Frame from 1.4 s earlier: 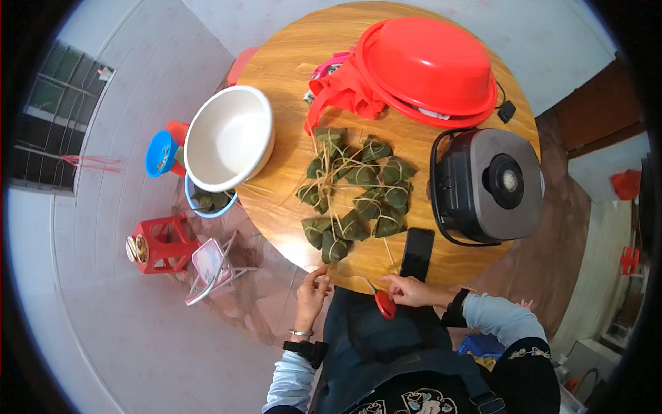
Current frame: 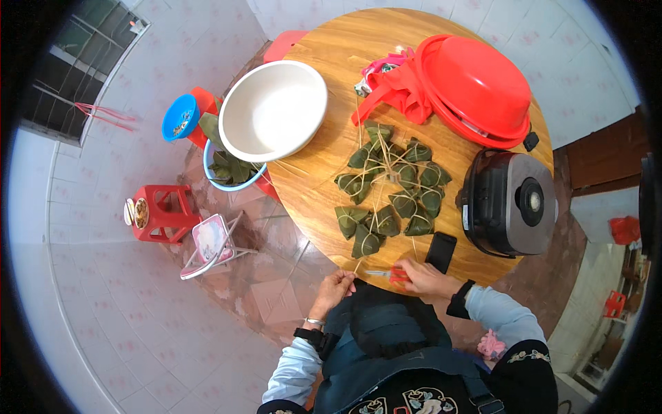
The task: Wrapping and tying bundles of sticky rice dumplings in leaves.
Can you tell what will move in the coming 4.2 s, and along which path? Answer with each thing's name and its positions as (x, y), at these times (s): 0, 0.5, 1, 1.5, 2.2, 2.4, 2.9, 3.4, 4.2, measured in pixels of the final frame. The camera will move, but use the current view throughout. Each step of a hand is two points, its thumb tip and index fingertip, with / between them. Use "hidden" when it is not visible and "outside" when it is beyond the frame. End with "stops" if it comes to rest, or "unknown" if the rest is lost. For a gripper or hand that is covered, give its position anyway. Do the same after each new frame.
red-handled scissors: (391, 274) (383, 284) (386, 291) (399, 288) (399, 257) (403, 260) (389, 274) (368, 276) (355, 284)
leaf-wrapped rice dumpling: (350, 219) (350, 219) (350, 219) (352, 213) (335, 237) (335, 241) (334, 228) (345, 239) (345, 237)
leaf-wrapped rice dumpling: (365, 242) (360, 241) (355, 209) stops
left hand: (352, 274)/(356, 277) (355, 277)/(359, 281) (351, 288)/(354, 288) (351, 220)/(341, 204) (318, 234)/(333, 234) (320, 230)/(329, 227) (312, 244)/(313, 234) (329, 245)/(323, 231) (322, 247)/(318, 244)
right hand: (407, 282)/(398, 266) (382, 296)/(377, 278) (375, 298)/(374, 290) (391, 297)/(393, 283) (406, 263)/(405, 250) (405, 268)/(406, 255) (389, 283)/(390, 268) (363, 285)/(364, 270) (347, 285)/(348, 274)

